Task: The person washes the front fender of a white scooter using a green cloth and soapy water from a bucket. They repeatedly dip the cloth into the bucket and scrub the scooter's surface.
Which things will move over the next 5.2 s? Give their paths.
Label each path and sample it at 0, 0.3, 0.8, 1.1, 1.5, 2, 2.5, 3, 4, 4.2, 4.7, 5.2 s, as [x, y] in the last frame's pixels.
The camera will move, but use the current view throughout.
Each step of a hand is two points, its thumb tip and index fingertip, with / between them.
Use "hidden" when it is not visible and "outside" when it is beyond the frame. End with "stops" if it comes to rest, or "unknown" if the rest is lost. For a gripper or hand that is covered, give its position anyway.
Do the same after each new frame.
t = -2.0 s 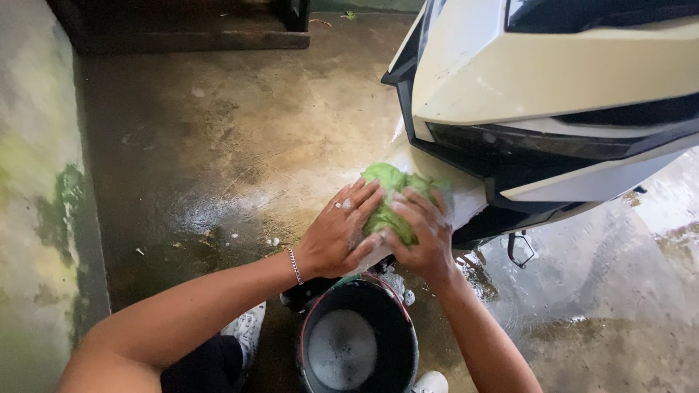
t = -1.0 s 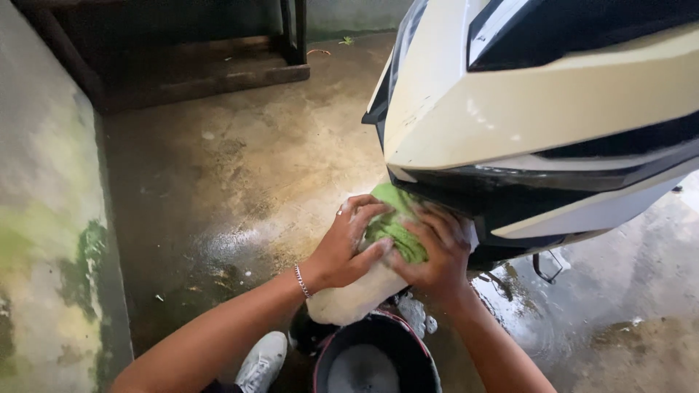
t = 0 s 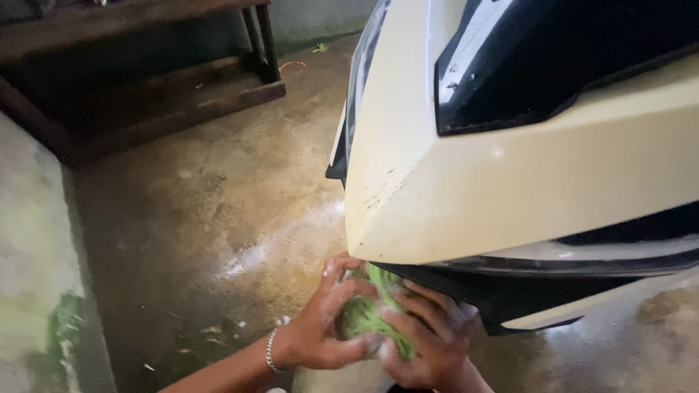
green cloth: [376, 313] [378, 308] [384, 304] [386, 297] [389, 299] [391, 301] [387, 301] [394, 306] [386, 318] [390, 313] [399, 318] [400, 329]
left hand: [374, 343]/[376, 299] [378, 342]/[378, 299] [381, 342]/[382, 291] [383, 337]/[393, 280] [385, 340]/[394, 274] [374, 334]/[388, 280] [374, 324]/[386, 283] [361, 342]/[380, 297] [364, 368]/[393, 323] [369, 366]/[396, 322] [374, 371]/[397, 326] [365, 384]/[391, 331]
right hand: [389, 335]/[387, 315] [388, 336]/[389, 312] [385, 333]/[390, 306] [390, 329]/[393, 290] [388, 331]/[403, 281] [380, 333]/[401, 283] [365, 335]/[396, 285] [375, 372]/[383, 310] [381, 375]/[401, 324] [384, 368]/[401, 325] [395, 388]/[398, 347] outside/[384, 353]

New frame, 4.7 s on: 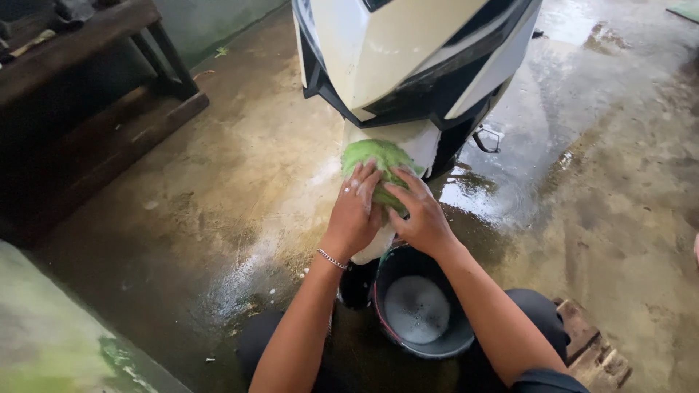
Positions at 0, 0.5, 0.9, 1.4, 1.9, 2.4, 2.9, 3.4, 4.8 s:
green cloth: [379, 168] [382, 173] [377, 170] [374, 205] [372, 176] [375, 199] [390, 183] [391, 157] [392, 127]
left hand: [377, 209]/[380, 171] [374, 216]/[377, 177] [375, 208]/[376, 171] [368, 233]/[371, 203] [368, 214]/[371, 178] [368, 218]/[370, 192] [372, 244]/[341, 177] [375, 243]/[340, 176] [385, 240]/[339, 174]
right hand: [392, 210]/[384, 184] [384, 221]/[378, 189] [385, 213]/[378, 181] [381, 227]/[381, 216] [383, 209]/[383, 175] [398, 208]/[392, 199] [389, 210]/[391, 173] [390, 185]/[391, 146] [400, 142]/[399, 136]

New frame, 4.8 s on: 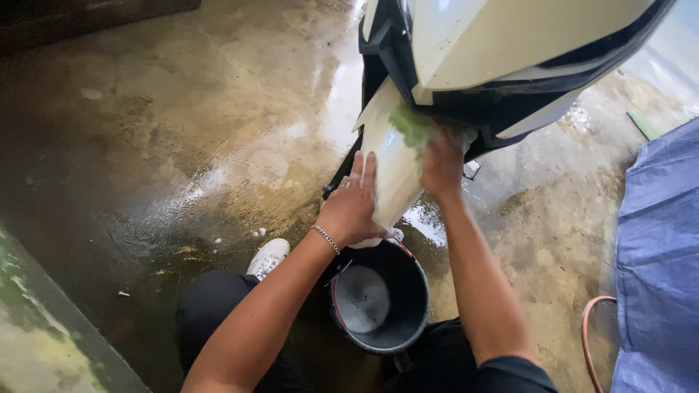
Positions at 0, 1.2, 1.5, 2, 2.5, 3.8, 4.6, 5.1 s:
green cloth: [424, 129] [454, 141] [426, 173] [434, 143] [424, 164] [433, 155] [435, 170] [441, 165]
left hand: [391, 234]/[369, 153] [393, 234]/[370, 157] [385, 231]/[368, 155] [381, 222]/[387, 161] [386, 221]/[378, 168] [393, 221]/[382, 180] [403, 234]/[394, 208] [423, 243]/[405, 210]
right hand: [426, 146]/[425, 140] [445, 158]/[456, 140] [410, 194]/[434, 174] [425, 159]/[436, 133] [399, 195]/[410, 158] [413, 183]/[407, 161] [410, 206]/[406, 185] [415, 192]/[423, 156]

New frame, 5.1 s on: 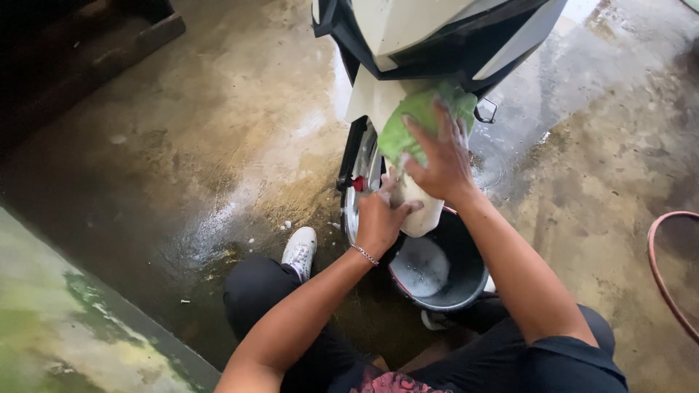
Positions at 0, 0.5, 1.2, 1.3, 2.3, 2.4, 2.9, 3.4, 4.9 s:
green cloth: [424, 122] [420, 112] [423, 134] [423, 124] [415, 121] [416, 112] [409, 102] [415, 144] [359, 86]
left hand: [423, 208]/[400, 179] [425, 208]/[397, 172] [402, 199]/[388, 157] [408, 190]/[384, 146] [406, 210]/[387, 145] [407, 210]/[379, 130] [408, 210]/[382, 140] [407, 212]/[390, 172] [404, 204]/[393, 169]
right hand: [404, 157]/[403, 119] [407, 136]/[407, 101] [403, 169]/[400, 136] [401, 156]/[398, 124] [406, 148]/[415, 112] [404, 134]/[413, 98] [401, 123]/[399, 103] [404, 174]/[410, 136] [360, 104]/[358, 93]

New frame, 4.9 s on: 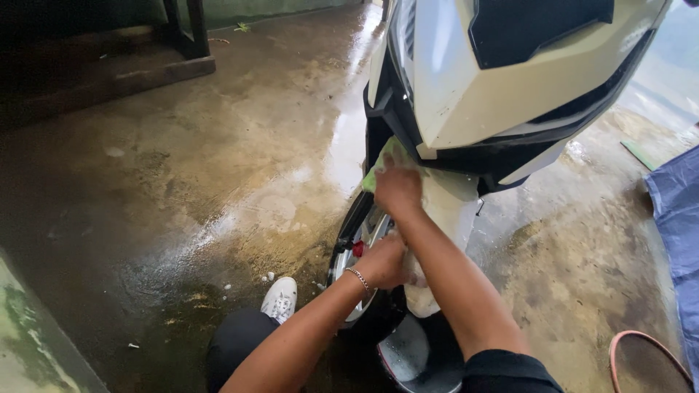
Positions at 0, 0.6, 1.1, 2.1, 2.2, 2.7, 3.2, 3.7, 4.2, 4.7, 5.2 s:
green cloth: [384, 166] [416, 179] [441, 208] [390, 170] [388, 170] [449, 202] [431, 195] [426, 218] [419, 198] [417, 209] [435, 209]
left hand: [417, 284]/[410, 248] [425, 282]/[402, 212] [459, 257]/[449, 206] [398, 176]/[384, 164] [400, 180]/[381, 172] [432, 218]/[443, 189] [413, 207]/[421, 179] [424, 253]/[409, 215] [427, 215]/[406, 191] [401, 232]/[404, 213] [425, 222]/[426, 205]
right hand: [383, 181]/[382, 171] [422, 188]/[425, 169] [452, 218]/[452, 187] [448, 281]/[458, 251] [433, 285]/[449, 246] [427, 285]/[444, 247] [425, 285]/[447, 251] [425, 283]/[446, 249] stops

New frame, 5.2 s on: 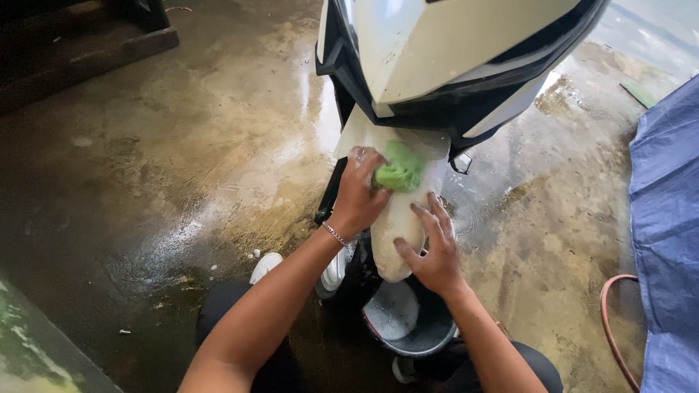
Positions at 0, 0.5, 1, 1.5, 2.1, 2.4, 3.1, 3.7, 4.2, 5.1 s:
green cloth: [399, 169] [397, 163] [394, 122] [394, 110] [407, 68] [381, 103] [387, 67] [379, 130] [399, 165] [398, 147]
left hand: [389, 184]/[388, 166] [391, 177]/[390, 142] [382, 125]/[367, 110] [376, 117]/[375, 98] [390, 117]/[383, 75] [358, 132]/[351, 106] [353, 116]/[348, 87] [360, 133]/[370, 143] [387, 173]/[383, 169] [383, 181]/[383, 159]
right hand: [395, 242]/[412, 207] [388, 192]/[412, 160] [401, 112]/[418, 101] [388, 118]/[397, 97] [449, 55]/[434, 29] [382, 118]/[386, 80] [408, 66]/[404, 32] [370, 131]/[373, 128] [395, 176]/[413, 165] [411, 157]/[426, 138]

